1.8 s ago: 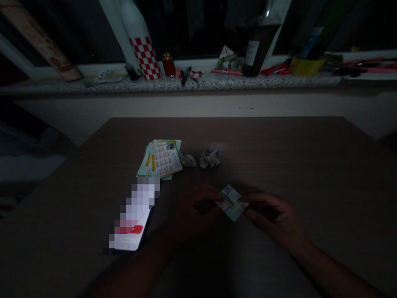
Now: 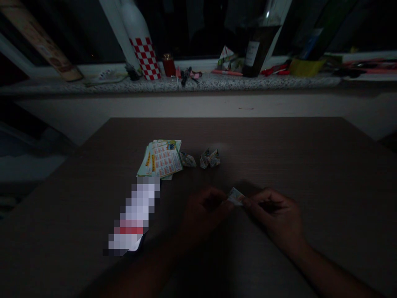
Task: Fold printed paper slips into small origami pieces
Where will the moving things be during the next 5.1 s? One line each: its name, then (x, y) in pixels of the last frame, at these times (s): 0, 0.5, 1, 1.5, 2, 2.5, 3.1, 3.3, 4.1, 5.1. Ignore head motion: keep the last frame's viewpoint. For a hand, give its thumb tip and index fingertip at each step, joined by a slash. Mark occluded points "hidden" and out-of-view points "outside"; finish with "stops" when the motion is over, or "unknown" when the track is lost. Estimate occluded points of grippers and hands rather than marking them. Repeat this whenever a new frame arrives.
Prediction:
small folded printed paper slip: (236, 197) (233, 196) (235, 200) (233, 209) (237, 210) (239, 218) (240, 210) (239, 206) (233, 204) (234, 210)
left hand: (234, 205)/(229, 203) (234, 204)/(233, 208) (230, 203)/(225, 205) (233, 201)/(231, 206) (235, 205)/(232, 208) (237, 211)/(233, 213) (236, 205)/(231, 209) (235, 203)/(231, 207) (230, 197)/(228, 202) (230, 199)/(226, 205)
right hand: (244, 199)/(250, 208) (241, 201)/(247, 208) (242, 201)/(249, 209) (239, 206)/(244, 209) (238, 211)/(249, 232) (247, 202)/(254, 228) (238, 212)/(246, 234) (234, 214)/(242, 232) (236, 216)/(238, 228) (237, 214)/(235, 225)

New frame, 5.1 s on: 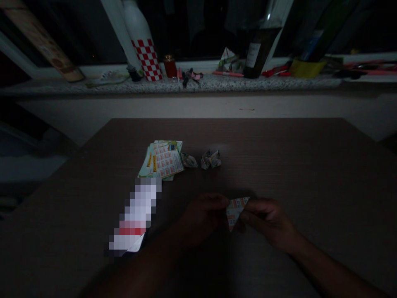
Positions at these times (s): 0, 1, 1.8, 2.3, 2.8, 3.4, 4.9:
small folded printed paper slip: (236, 211) (237, 212) (235, 206) (237, 204) (236, 204) (244, 207) (246, 215)
left hand: (231, 200)/(228, 206) (234, 202)/(230, 208) (230, 201)/(229, 195) (235, 215)/(234, 205) (232, 212)/(231, 203) (234, 213)/(239, 201) (241, 215)/(239, 209)
right hand: (239, 215)/(237, 226) (238, 217)/(239, 226) (236, 213)/(236, 220) (237, 213)/(235, 218) (236, 213)/(236, 218) (239, 210)/(239, 213) (238, 214)/(243, 217)

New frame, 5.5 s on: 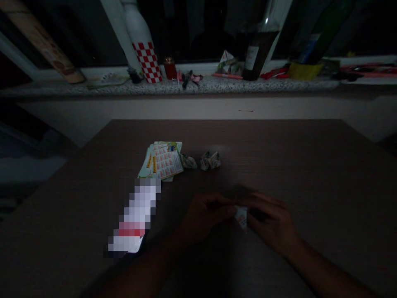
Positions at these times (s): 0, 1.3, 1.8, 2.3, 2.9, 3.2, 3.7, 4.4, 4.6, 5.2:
small folded printed paper slip: (241, 217) (244, 223) (237, 205) (235, 204) (235, 205) (236, 206) (234, 203) (236, 213) (237, 213) (239, 215)
left hand: (237, 212)/(237, 209) (239, 224)/(253, 219) (230, 216)/(237, 213) (233, 209)/(233, 209) (237, 213)/(233, 200) (233, 207)/(234, 204) (229, 201)/(228, 199) (235, 208)/(234, 215) (234, 207)/(234, 224) (236, 212)/(237, 226)
right hand: (244, 211)/(237, 207) (237, 217)/(240, 207) (245, 215)/(240, 206) (243, 210)/(240, 208) (241, 213)/(240, 213) (240, 213)/(240, 211) (235, 212)/(234, 208) (238, 215)/(237, 219) (238, 215)/(237, 219) (239, 211)/(237, 218)

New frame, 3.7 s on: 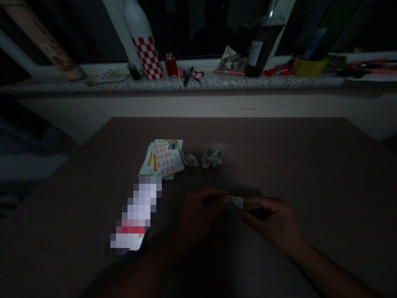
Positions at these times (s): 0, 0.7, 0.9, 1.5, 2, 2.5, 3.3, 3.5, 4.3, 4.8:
small folded printed paper slip: (236, 202) (238, 211) (239, 211) (241, 214) (247, 222) (248, 227) (245, 219) (244, 217) (238, 195) (238, 198)
left hand: (231, 200)/(230, 198) (237, 206)/(236, 214) (236, 206)/(236, 222) (238, 210)/(239, 225) (244, 217)/(240, 233) (249, 216)/(240, 231) (242, 209)/(236, 221) (241, 208)/(237, 221) (234, 208)/(234, 199) (235, 203)/(234, 208)
right hand: (237, 211)/(236, 207) (241, 213)/(239, 218) (241, 214)/(239, 217) (241, 210)/(239, 216) (244, 204)/(246, 225) (248, 210)/(247, 229) (247, 206)/(250, 225) (246, 206)/(252, 226) (246, 204)/(245, 186) (242, 205)/(244, 208)

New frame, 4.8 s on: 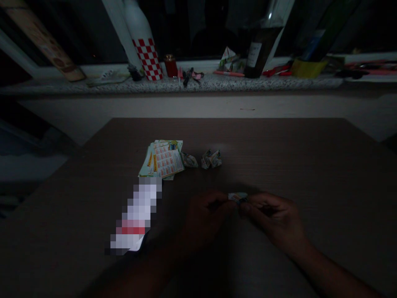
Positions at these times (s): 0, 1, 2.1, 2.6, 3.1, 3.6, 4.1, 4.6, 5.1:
small folded printed paper slip: (238, 198) (238, 225) (239, 203) (240, 216) (244, 215) (240, 221) (253, 216) (257, 214) (252, 223)
left hand: (234, 203)/(234, 208) (238, 213)/(228, 228) (238, 207)/(237, 216) (236, 208)/(240, 204) (237, 211)/(241, 205) (238, 209)/(234, 211) (242, 217)/(237, 217) (259, 246)/(258, 246) (247, 215)/(242, 223)
right hand: (242, 205)/(243, 209) (238, 216)/(245, 236) (244, 200)/(243, 209) (241, 205)/(242, 218) (245, 201)/(246, 215) (241, 207)/(243, 221) (252, 195)/(251, 207) (257, 188)/(253, 200) (249, 195)/(246, 207)

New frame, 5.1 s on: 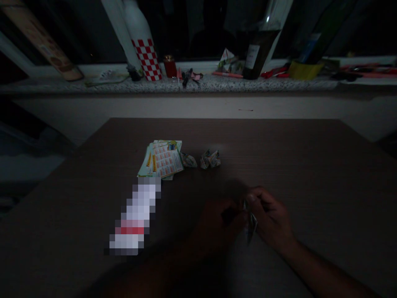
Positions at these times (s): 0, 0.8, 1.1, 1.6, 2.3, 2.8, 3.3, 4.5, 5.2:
small folded printed paper slip: (251, 222) (247, 224) (245, 217) (241, 217) (230, 213) (237, 210) (233, 208) (230, 206) (234, 207)
left hand: (245, 214)/(240, 222) (248, 228)/(243, 238) (243, 215)/(239, 229) (239, 210)/(238, 222) (228, 202)/(227, 214) (232, 214)/(235, 210) (232, 212)/(232, 212) (231, 204)/(231, 209) (233, 208)/(234, 208)
right hand: (248, 195)/(244, 206) (241, 199)/(239, 206) (246, 196)/(241, 202) (244, 207)/(243, 232) (240, 213)/(237, 211) (240, 216)/(239, 213) (241, 216)/(243, 221) (242, 208)/(237, 207) (238, 210)/(239, 212)

